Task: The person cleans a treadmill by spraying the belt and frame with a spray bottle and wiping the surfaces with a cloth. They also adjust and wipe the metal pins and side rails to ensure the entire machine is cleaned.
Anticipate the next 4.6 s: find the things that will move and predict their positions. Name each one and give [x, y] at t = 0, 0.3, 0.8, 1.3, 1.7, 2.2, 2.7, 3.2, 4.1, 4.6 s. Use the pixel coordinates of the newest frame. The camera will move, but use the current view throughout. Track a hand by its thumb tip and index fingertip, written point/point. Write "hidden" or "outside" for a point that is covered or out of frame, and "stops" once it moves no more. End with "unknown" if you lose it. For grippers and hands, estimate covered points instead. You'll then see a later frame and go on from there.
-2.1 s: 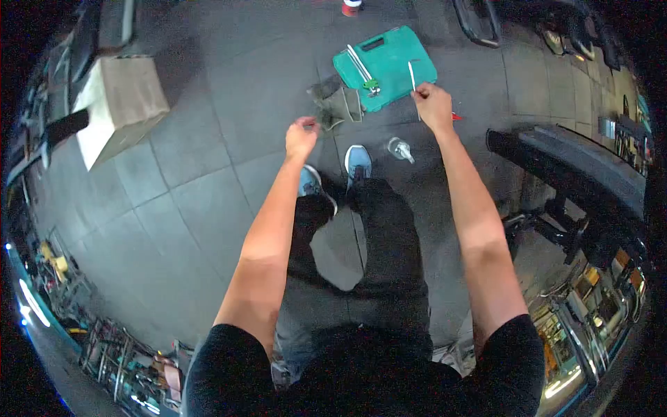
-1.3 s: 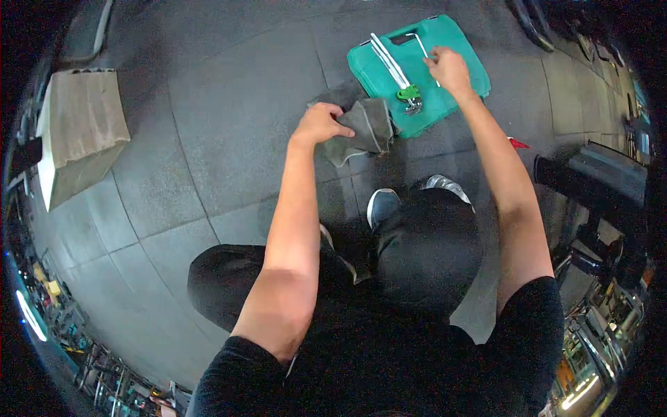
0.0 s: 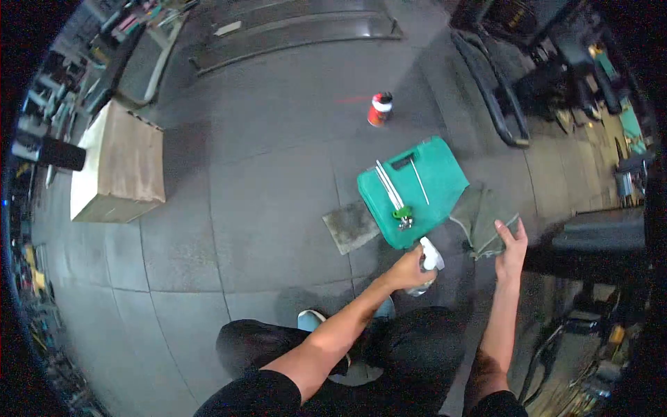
olive green cloth: [484, 219] [481, 224] hidden outside outside outside [291, 32] [301, 32] [317, 32] [359, 38]
clear spray bottle with white trigger: [424, 269] [368, 252] hidden hidden [90, 34] [169, 53] [207, 89] [209, 88] [231, 78] [253, 58]
left hand: [433, 272]/[429, 250] [378, 234]/[364, 197] unknown
right hand: [499, 223]/[508, 211] [515, 211]/[512, 193] unknown

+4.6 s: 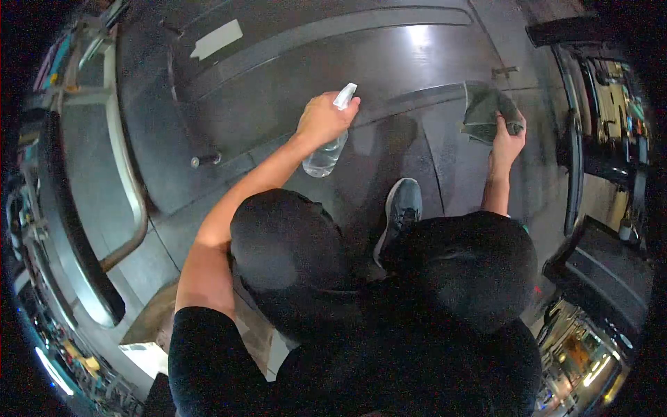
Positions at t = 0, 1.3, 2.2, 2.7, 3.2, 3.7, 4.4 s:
olive green cloth: [490, 113] [529, 168] [375, 31] [355, 68] [248, 85] [199, 110] [266, 87]
clear spray bottle with white trigger: [327, 138] [457, 108] [234, 209] [224, 223] stops
left hand: [359, 100]/[346, 103] [494, 91]/[471, 90] [227, 193]/[221, 193] [218, 247]/[205, 222] [214, 171]/[199, 157] [219, 173]/[195, 157] [220, 171]/[199, 156]
right hand: [499, 113]/[512, 107] [537, 172]/[546, 172] [377, 50]/[384, 33] [339, 73]/[349, 44] [248, 108]/[230, 94] [201, 133]/[187, 121] [266, 110]/[252, 93]

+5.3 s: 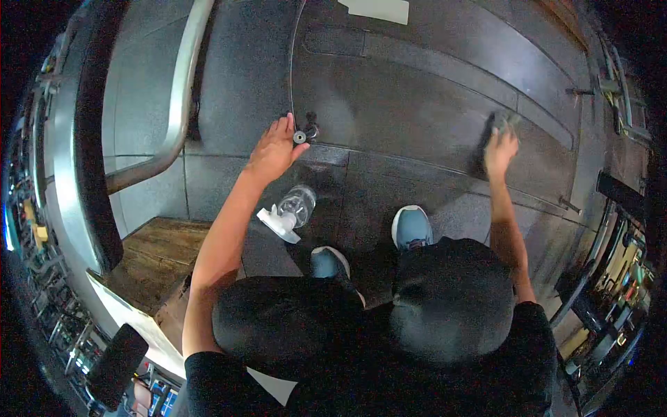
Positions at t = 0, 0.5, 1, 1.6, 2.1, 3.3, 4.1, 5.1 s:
olive green cloth: [503, 130] [317, 71] [492, 119] [387, 78] [336, 114] [332, 111] [464, 132] [465, 156]
right hand: [494, 131]/[503, 121] [301, 87]/[293, 72] [485, 122]/[489, 107] [368, 87]/[368, 67] [330, 139]/[318, 125] [325, 134]/[314, 114] [451, 142]/[450, 124] [461, 172]/[451, 159]

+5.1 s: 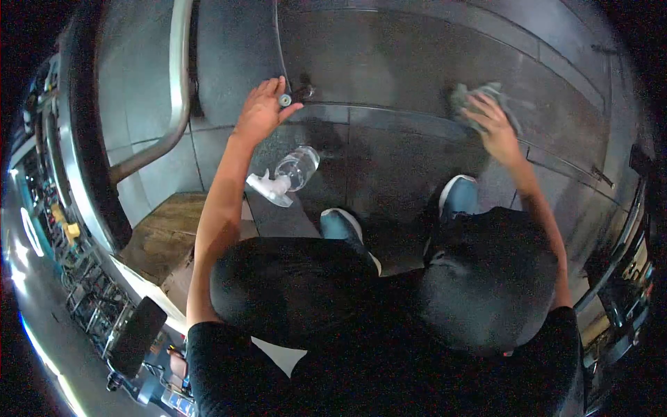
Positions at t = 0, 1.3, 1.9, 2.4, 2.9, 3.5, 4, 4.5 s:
olive green cloth: [482, 107] [506, 98] [426, 67] [583, 141] [461, 76] [605, 129] [555, 95] [534, 68]
left hand: [299, 107]/[282, 81] [295, 110]/[278, 81] [332, 37]/[332, 26] [446, 122]/[449, 120] [435, 122]/[438, 119] [442, 124]/[449, 122] stops
right hand: [478, 126]/[465, 111] [476, 104]/[486, 85] [412, 90]/[405, 65] [577, 130]/[586, 128] [451, 99]/[444, 78] [600, 130]/[605, 126] [542, 82]/[548, 77] [527, 80]/[525, 67]

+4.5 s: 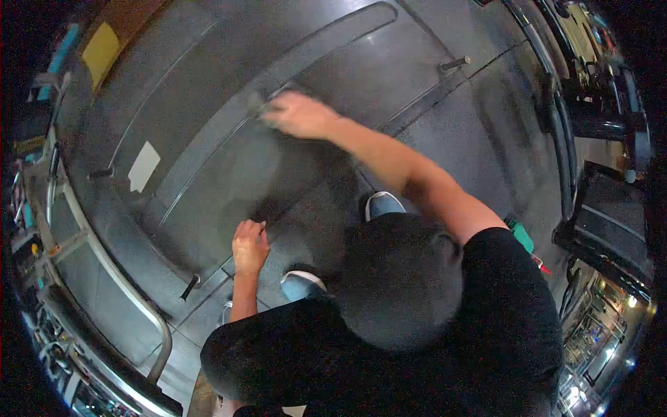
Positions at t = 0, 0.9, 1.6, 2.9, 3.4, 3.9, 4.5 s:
olive green cloth: [273, 107] [344, 91] [330, 124] [375, 110] [393, 106] [332, 155] [432, 84]
right hand: [278, 125]/[267, 118] [331, 110]/[327, 91] [347, 144]/[323, 137] [390, 130]/[378, 118] [396, 119]/[391, 110] [334, 177]/[333, 169] [432, 95]/[433, 73]

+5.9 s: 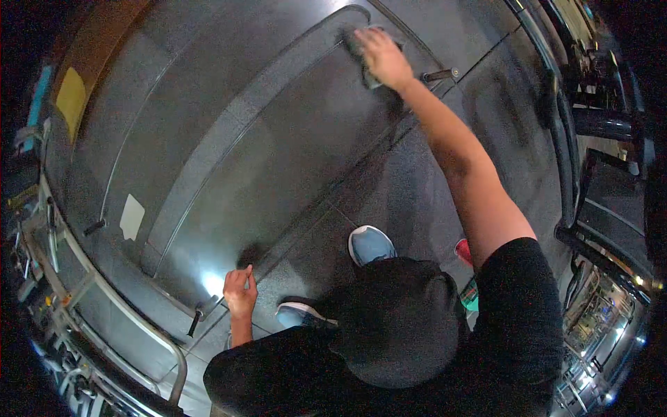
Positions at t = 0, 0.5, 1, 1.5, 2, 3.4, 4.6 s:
olive green cloth: [373, 54] [413, 76] [355, 135] [355, 128] [262, 190] [261, 200] [193, 306]
clear spray bottle with white trigger: [233, 337] [233, 337] [233, 337] [233, 337] [233, 337] [235, 329] [237, 361]
left hand: [250, 274]/[250, 268] [253, 272]/[251, 272] [254, 273]/[252, 275] [253, 274]/[250, 267] [266, 336]/[261, 338] [216, 335]/[217, 332] [243, 364]/[237, 358]
right hand: [364, 52]/[357, 32] [405, 63]/[416, 50] [349, 159]/[343, 139] [350, 143]/[343, 125] [270, 205]/[252, 196] [268, 208]/[250, 201] [182, 302]/[179, 288]

